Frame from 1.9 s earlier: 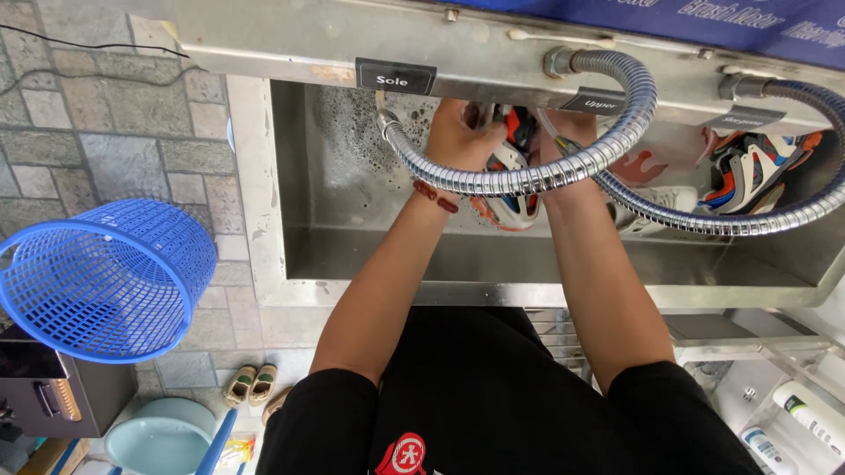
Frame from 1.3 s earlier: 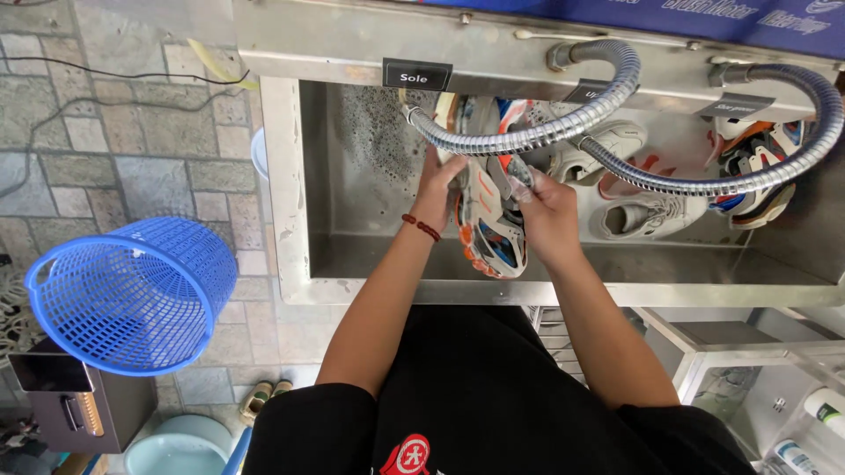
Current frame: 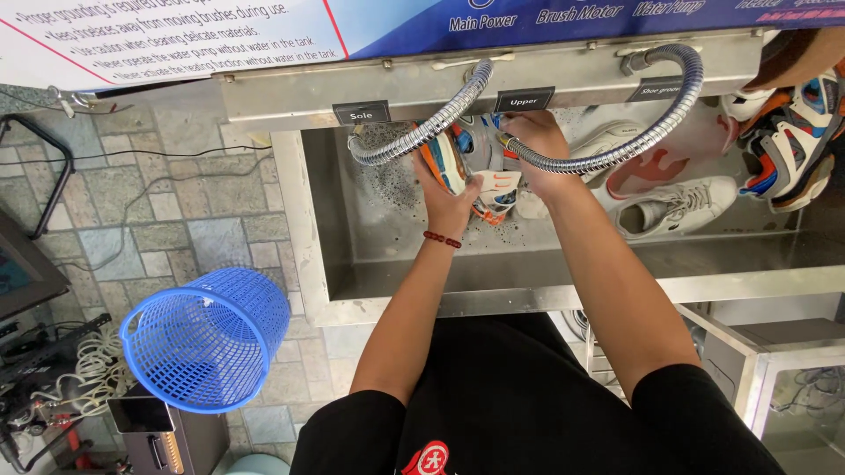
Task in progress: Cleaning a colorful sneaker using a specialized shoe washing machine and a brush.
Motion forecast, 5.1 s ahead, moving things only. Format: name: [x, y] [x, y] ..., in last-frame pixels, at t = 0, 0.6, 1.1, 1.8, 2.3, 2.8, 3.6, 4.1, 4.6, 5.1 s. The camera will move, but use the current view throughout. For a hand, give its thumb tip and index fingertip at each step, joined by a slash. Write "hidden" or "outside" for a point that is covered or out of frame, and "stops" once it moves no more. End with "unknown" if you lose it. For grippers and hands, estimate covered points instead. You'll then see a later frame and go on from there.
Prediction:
colorful sneaker with orange and blue sole: [469, 169] [462, 183] [442, 229] [461, 250] [451, 249] [440, 247] [456, 201] [478, 216] [470, 208] [467, 152]
orange and black insole: hidden hidden [468, 127] [501, 170] hidden hidden [552, 199] [572, 204] [504, 159] [505, 147]
left hand: [481, 178]/[421, 140] [474, 212]/[407, 170] [380, 239]/[404, 196] [459, 264]/[408, 217] [464, 273]/[405, 204] [455, 270]/[383, 209] [428, 202]/[431, 190] [450, 195]/[468, 196] [447, 190]/[477, 182] [443, 132]/[479, 129]
right hand: [507, 123]/[498, 125] [518, 179]/[502, 166] [521, 252]/[500, 236] [532, 283]/[519, 254] [491, 259]/[478, 228] [488, 262]/[486, 236] [566, 212]/[561, 189] [588, 204]/[607, 164] [521, 156]/[510, 151] [551, 65]/[509, 53]

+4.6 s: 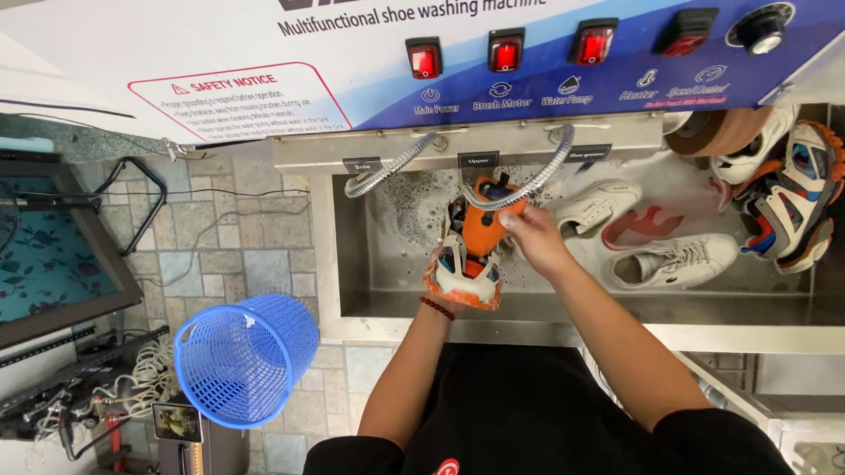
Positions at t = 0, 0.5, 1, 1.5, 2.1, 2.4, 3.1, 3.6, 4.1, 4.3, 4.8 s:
colorful sneaker with orange and blue sole: [465, 257] [464, 209] [459, 213] [473, 226] [483, 224] [491, 235] [486, 244] [483, 247] [492, 258] [486, 262] [525, 254]
orange and black insole: [490, 218] [490, 208] [490, 198] [489, 188] [497, 194] [484, 203] [475, 208] [477, 250] [436, 228] [439, 233] [460, 235]
left hand: [446, 240]/[473, 235] [445, 191]/[475, 190] [467, 191]/[500, 200] [448, 193]/[480, 190] [475, 167]/[481, 171] [467, 168]/[468, 161] [471, 200]/[465, 190] [474, 290]/[476, 267] [452, 238]/[457, 238] [453, 247]/[463, 241] [474, 247]/[483, 243]
right hand: [504, 216]/[496, 211] [535, 141]/[501, 130] [553, 151]/[513, 131] [518, 175]/[506, 159] [501, 165]/[500, 156] [494, 185]/[494, 169] [480, 200]/[478, 194] [482, 287]/[472, 261] [551, 235]/[524, 233] [521, 218]/[492, 229] [536, 231]/[582, 219]

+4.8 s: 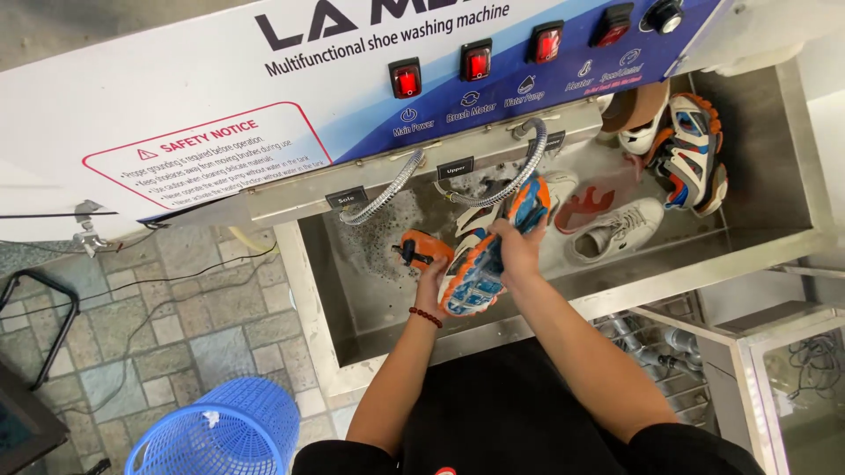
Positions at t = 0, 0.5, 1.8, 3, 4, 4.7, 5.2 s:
colorful sneaker with orange and blue sole: [491, 248] [521, 262] [729, 166] [790, 65] [783, 51] [777, 40] [772, 34]
orange and black insole: [426, 249] [468, 236] hidden [754, 117] [765, 107] hidden hidden
left hand: [443, 256]/[449, 251] [475, 259]/[473, 240] [725, 180]/[712, 155] [788, 28]/[759, 12] [797, 22]/[765, 1] [749, 67]/[732, 8] [757, 53]/[731, 30]
right hand: [496, 224]/[530, 203] [548, 233]/[518, 232] [752, 178]/[730, 152] [804, 60]/[798, 23] [782, 71]/[803, 3] [791, 67]/outside [781, 46]/[766, 18]

